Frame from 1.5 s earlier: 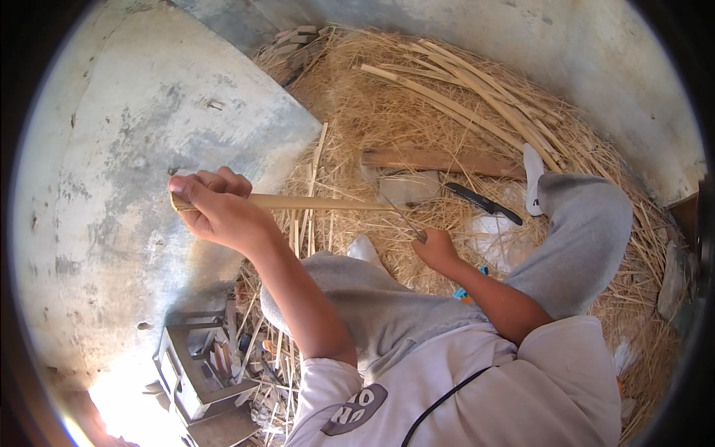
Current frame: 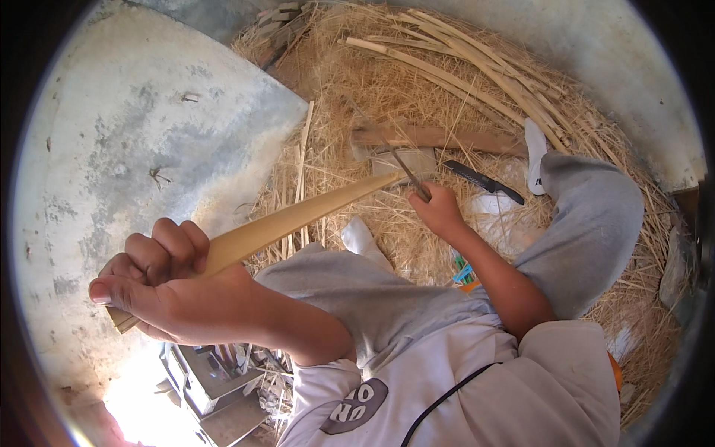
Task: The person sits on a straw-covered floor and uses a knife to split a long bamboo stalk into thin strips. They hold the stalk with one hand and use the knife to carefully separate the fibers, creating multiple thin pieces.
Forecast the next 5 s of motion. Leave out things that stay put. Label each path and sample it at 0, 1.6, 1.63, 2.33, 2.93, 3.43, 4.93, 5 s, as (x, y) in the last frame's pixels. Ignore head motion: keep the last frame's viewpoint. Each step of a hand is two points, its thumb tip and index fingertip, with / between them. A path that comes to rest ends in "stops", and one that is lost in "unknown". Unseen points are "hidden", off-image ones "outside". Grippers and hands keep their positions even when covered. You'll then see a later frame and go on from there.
long flat bamboo strip: (285, 221) (306, 213) (308, 211) (291, 217) (307, 226) (302, 210) (289, 210) (291, 212)
straight grey-blue metal blade: (410, 177) (406, 182) (405, 181) (384, 159) (415, 183) (396, 188) (391, 194) (365, 179)
left hand: (113, 259)/(135, 273) (76, 276)/(155, 286) (75, 277)/(156, 286) (93, 244)/(163, 262) (86, 290)/(171, 285) (68, 260)/(155, 266) (79, 242)/(147, 258) (81, 243)/(149, 258)
right hand: (413, 197)/(423, 203) (410, 200)/(420, 204) (410, 201)/(419, 205) (411, 198)/(421, 199) (423, 207)/(432, 213) (407, 211)/(415, 215) (406, 219)/(412, 219) (396, 219)/(402, 219)

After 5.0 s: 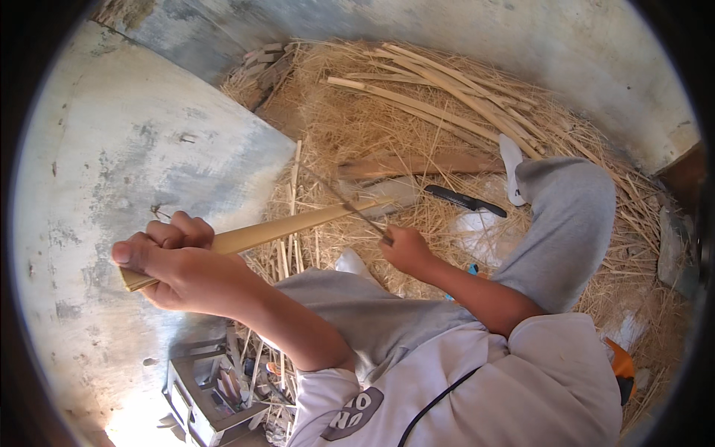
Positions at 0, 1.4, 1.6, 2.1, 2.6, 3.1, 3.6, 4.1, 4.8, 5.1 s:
long flat bamboo strip: (285, 226) (301, 221) (304, 222) (302, 221) (300, 212) (295, 215) (299, 214) (302, 212) stops
straight grey-blue metal blade: (352, 208) (411, 222) (389, 215) (413, 214) (397, 229) (353, 214) (409, 218) (413, 221) stops
left hand: (106, 243)/(165, 263) (109, 290)/(159, 273) (118, 279)/(164, 277) (155, 255)/(165, 263) (118, 218)/(149, 226) (115, 214)/(157, 264) (123, 216)/(156, 259) (125, 213)/(158, 255) (124, 215)/(156, 258) (126, 216)/(150, 250)
right hand: (383, 243)/(390, 243) (422, 245)/(427, 245) (398, 239)/(403, 240) (420, 246)/(426, 248) (404, 244)/(411, 246) (380, 253)/(388, 248) (407, 265)/(416, 251) (420, 271)/(424, 262) (426, 272)/(428, 262) (428, 279)/(428, 271)

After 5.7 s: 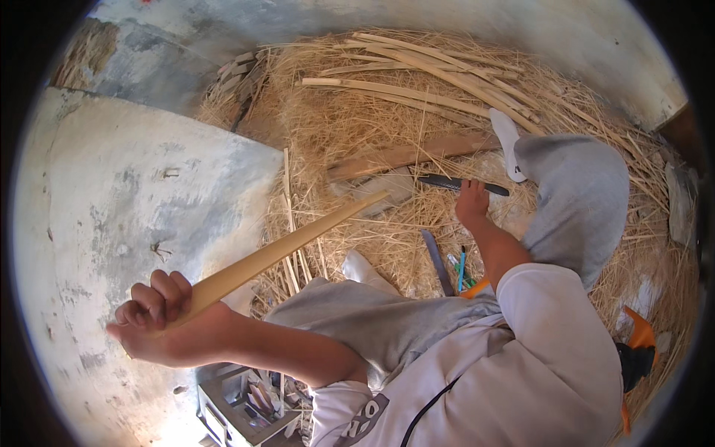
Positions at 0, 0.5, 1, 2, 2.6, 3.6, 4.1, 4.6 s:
long flat bamboo strip: (279, 248) (249, 259) (234, 291) (290, 350) (286, 335) (279, 306) (270, 298) (280, 290)
large black-handled knife: (463, 184) (466, 197) (407, 206) (362, 378) hidden (316, 323) (325, 303) (302, 285)
left hand: (111, 324)/(135, 308) (115, 338)/(134, 299) (127, 340)/(142, 299) (260, 359)/(235, 365) (237, 347)/(222, 352) (236, 317)/(222, 317) (231, 300)/(222, 303) (247, 297)/(233, 301)
right hand: (465, 199)/(468, 188) (475, 198)/(478, 191) (426, 213)/(430, 209) (444, 338)/(447, 335) (519, 319)/(492, 317) (388, 308)/(400, 295) (390, 281)/(398, 266) (380, 285)/(398, 269)

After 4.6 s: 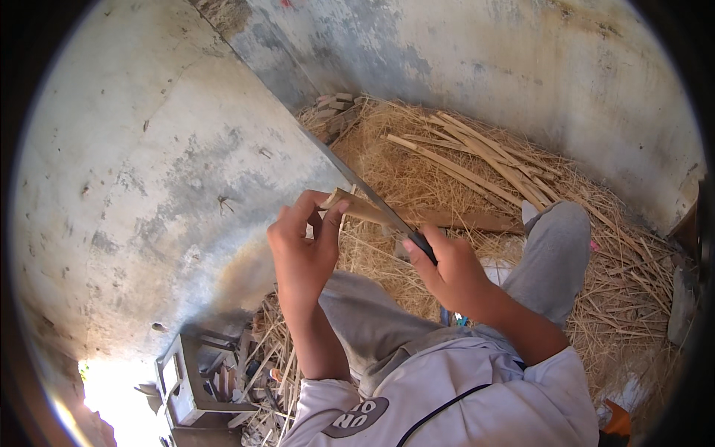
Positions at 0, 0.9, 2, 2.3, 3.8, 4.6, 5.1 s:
long flat bamboo strip: (363, 209) (348, 216) (356, 227) (357, 227) (353, 225) (354, 233) (362, 236)
large black-handled knife: (380, 205) (410, 239) (414, 242) (401, 242) (426, 252) (401, 248) (448, 220)
left hand: (342, 205)/(333, 204) (310, 218)/(303, 219) (307, 236)/(305, 230) (300, 235)/(296, 230) (296, 225)/(286, 224) (301, 216)/(289, 215) (315, 252)/(294, 245)
right hand: (410, 249)/(423, 250) (415, 257)/(422, 259) (414, 267)/(420, 270) (408, 259)/(415, 258) (429, 273)/(435, 279) (406, 265)/(413, 273) (465, 245)/(467, 243)

